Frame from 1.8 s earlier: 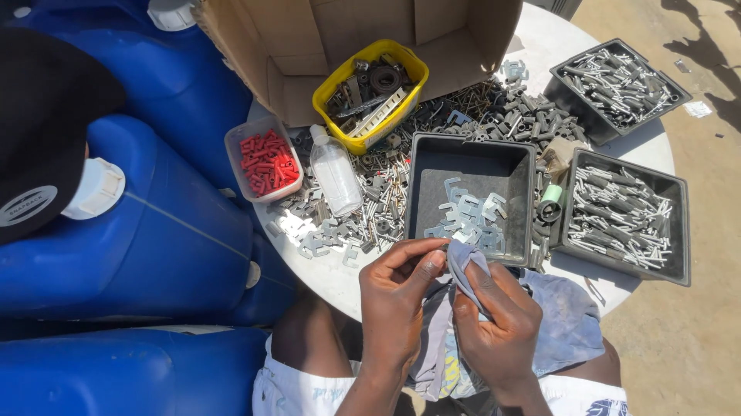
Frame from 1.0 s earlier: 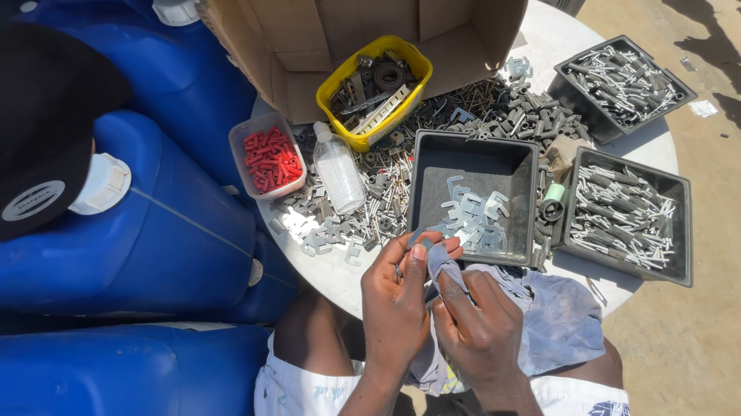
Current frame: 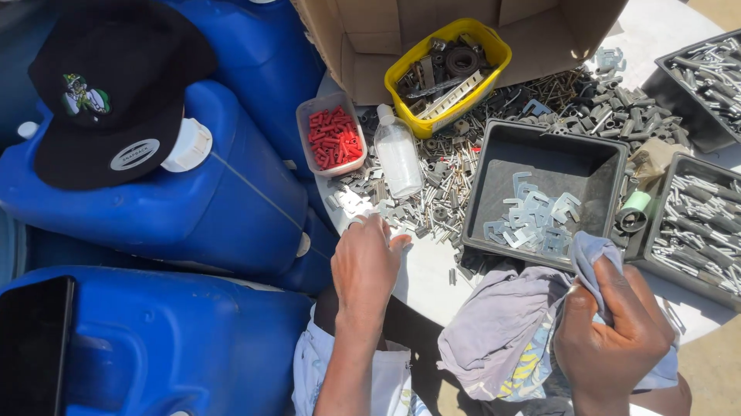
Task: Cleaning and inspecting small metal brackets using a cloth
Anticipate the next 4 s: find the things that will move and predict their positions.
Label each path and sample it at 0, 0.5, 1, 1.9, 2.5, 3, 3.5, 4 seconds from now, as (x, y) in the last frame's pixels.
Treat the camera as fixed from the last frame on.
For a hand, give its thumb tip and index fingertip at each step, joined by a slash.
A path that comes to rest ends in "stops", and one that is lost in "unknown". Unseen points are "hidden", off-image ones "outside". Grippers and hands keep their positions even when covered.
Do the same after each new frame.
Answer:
blue-grey cleaning cloth: (595, 266) (602, 268) (544, 263) (526, 258) (534, 254) (541, 262) (511, 263) (513, 267)
small flat metal bracket: hidden (391, 224) (537, 237) (517, 244) (517, 245) (505, 240) (507, 229) (511, 230)
left hand: (407, 238)/(382, 243) (403, 223)/(395, 224) (529, 249)/(545, 224) (506, 255)/(537, 237) (514, 260)/(521, 234) (500, 253)/(508, 231) (490, 256)/(504, 222) (493, 254)/(514, 231)
right hand: (593, 290)/(592, 260) (598, 292)/(597, 255) (536, 280)/(536, 260) (525, 280)/(517, 246) (529, 278)/(522, 253) (536, 283)/(529, 264) (511, 286)/(502, 268) (511, 286)/(500, 272)

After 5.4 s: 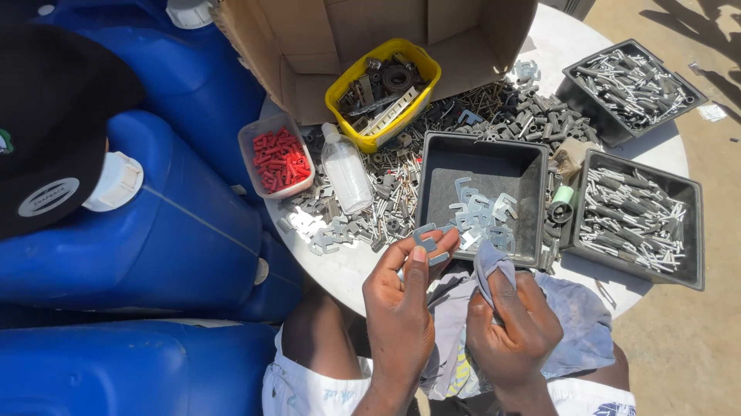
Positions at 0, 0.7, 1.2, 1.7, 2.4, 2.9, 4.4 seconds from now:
blue-grey cleaning cloth: (492, 272) (507, 271) (466, 262) (459, 264) (465, 263) (461, 260) (494, 292)
small flat metal bracket: (430, 244) (473, 257) (462, 240) (460, 243) (460, 242) (454, 244) (429, 237)
left hand: (422, 246)/(442, 239) (461, 261)/(479, 245) (442, 259)/(454, 237) (437, 258)/(451, 238) (429, 258)/(444, 237) (435, 258)/(450, 238) (408, 233)/(423, 229)
right hand: (488, 288)/(485, 270) (488, 263)/(490, 251) (471, 270)/(457, 262) (457, 276)/(448, 265) (468, 281)/(455, 263) (465, 280)/(453, 259) (456, 302)/(443, 287)

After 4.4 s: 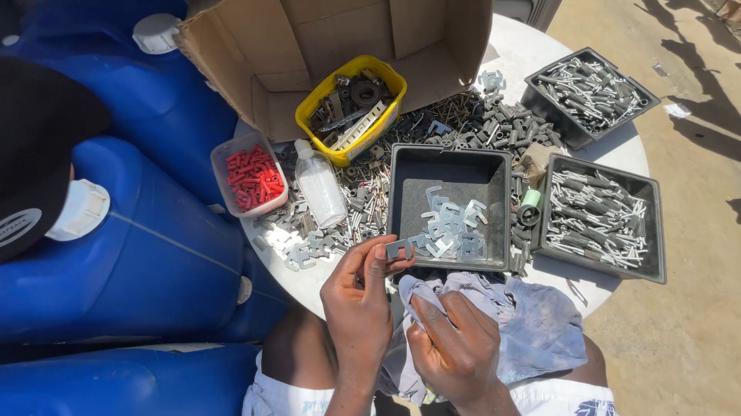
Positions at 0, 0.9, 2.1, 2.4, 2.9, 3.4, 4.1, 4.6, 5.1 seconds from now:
blue-grey cleaning cloth: (463, 300) (473, 289) (472, 286) (474, 284) (469, 282) (456, 286) (441, 274) (433, 272) (428, 269)
small flat metal bracket: (399, 250) (273, 238) hidden hidden hidden hidden hidden hidden hidden
small flat metal bracket: hidden hidden hidden hidden (311, 239) (361, 238) (430, 252) (418, 251) (413, 252)
left hand: (379, 246)/(394, 241) (326, 254)/(305, 236) (321, 245)/(323, 231) (314, 246)/(320, 235) (314, 233)/(314, 232) (354, 236)/(355, 226) (418, 263)/(430, 244) (406, 264)/(419, 242) (404, 264)/(413, 243)
right hand: (427, 312)/(415, 298) (465, 303)/(463, 283) (465, 302)/(467, 280) (466, 303)/(474, 282) (464, 301)/(470, 279) (451, 304)/(448, 288) (434, 290)/(429, 269) (437, 286)/(425, 272) (425, 282)/(417, 265)

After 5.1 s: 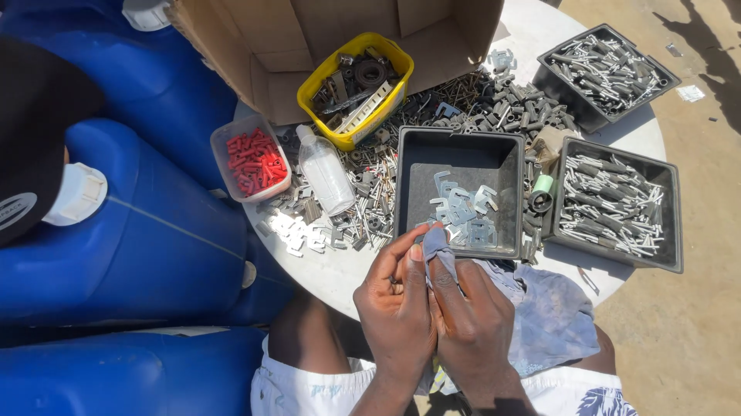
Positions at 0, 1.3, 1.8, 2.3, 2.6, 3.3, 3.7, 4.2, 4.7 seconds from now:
blue-grey cleaning cloth: (440, 254) (438, 262) (435, 275) (438, 256) (430, 279) (434, 274) (435, 264) (441, 267) (455, 266)
small flat metal bracket: (425, 237) (415, 237) (405, 237) (416, 240) (415, 242) (414, 241) (413, 240) (421, 237) (429, 243)
left hand: (416, 249)/(425, 228) (396, 244)/(410, 226) (385, 243)/(402, 229) (407, 251)/(423, 229) (397, 244)/(414, 227) (403, 238)/(415, 226) (414, 253)/(417, 227) (419, 251)/(415, 226) (421, 247)/(436, 226)
right hand: (437, 268)/(429, 250) (447, 283)/(432, 273) (443, 295)/(427, 282) (441, 273)/(430, 263) (436, 296)/(422, 283) (436, 294)/(428, 282) (443, 285)/(427, 271) (447, 288)/(433, 276) (453, 289)/(446, 274)

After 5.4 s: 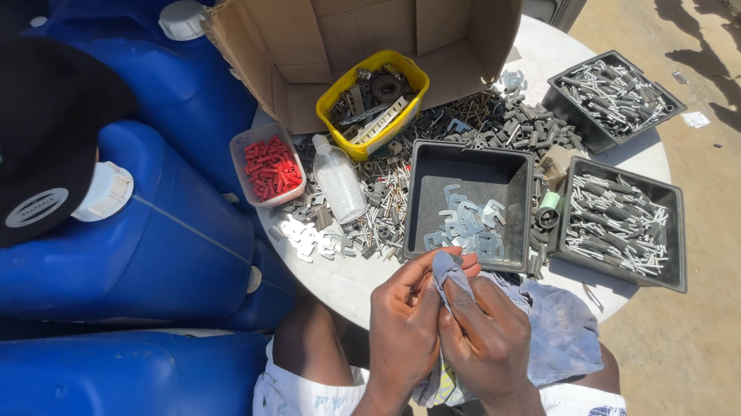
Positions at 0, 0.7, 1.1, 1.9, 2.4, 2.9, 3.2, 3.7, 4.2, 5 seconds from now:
blue-grey cleaning cloth: (452, 275) (505, 280) (502, 274) (465, 268) (463, 265) (444, 274) (443, 285) (444, 275) (451, 290) (518, 282)
small flat metal bracket: (453, 259) (464, 255) (451, 261) (449, 264) (443, 265) (439, 247) (436, 250) (446, 245) (404, 247) hidden
left hand: (442, 272)/(461, 253) (475, 296)/(476, 267) (434, 266)/(445, 256) (437, 281)/(450, 246) (433, 277)/(437, 245) (425, 271)/(435, 236) (420, 271)/(436, 241) (427, 288)/(439, 239) (398, 255)/(401, 239) (376, 204)/(368, 204)
right hand: (457, 296)/(443, 279) (485, 267)/(483, 267) (492, 289)/(486, 264) (466, 290)/(456, 273) (462, 288)/(454, 268) (447, 293)/(437, 284) (450, 304)/(440, 293) (452, 297)/(438, 283) (455, 304)/(444, 299) (518, 302)/(511, 269)

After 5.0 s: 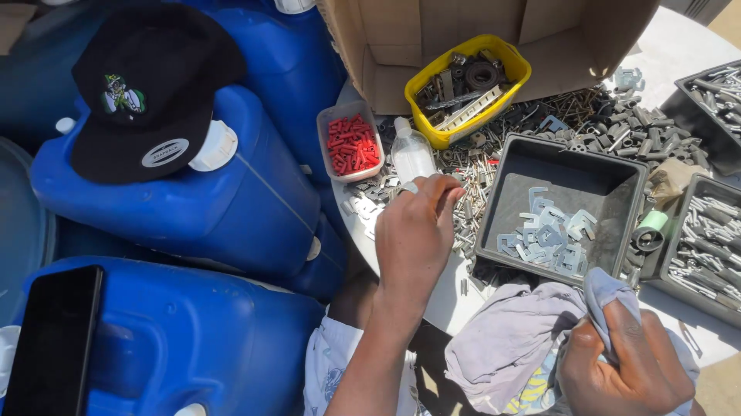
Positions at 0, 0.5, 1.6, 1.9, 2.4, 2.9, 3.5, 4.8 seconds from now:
blue-grey cleaning cloth: (609, 300) (596, 294) (546, 273) (530, 277) (543, 270) (567, 277) (519, 283) (567, 303)
small flat metal bracket: hidden (397, 222) (550, 245) (543, 251) (538, 255) (517, 253) (520, 247) (537, 277)
left hand: (460, 193)/(451, 192) (404, 228)/(388, 219) (537, 267)/(555, 243) (528, 268)/(549, 250) (529, 278)/(536, 246) (514, 265)/(522, 239) (502, 270)/(522, 248) (537, 274)/(515, 223)
right hand: (605, 322)/(604, 284) (593, 314)/(585, 278) (544, 293)/(537, 273) (531, 299)/(522, 288) (543, 290)/(533, 280) (551, 301)/(550, 283) (523, 297)/(506, 289) (547, 306)/(561, 299)

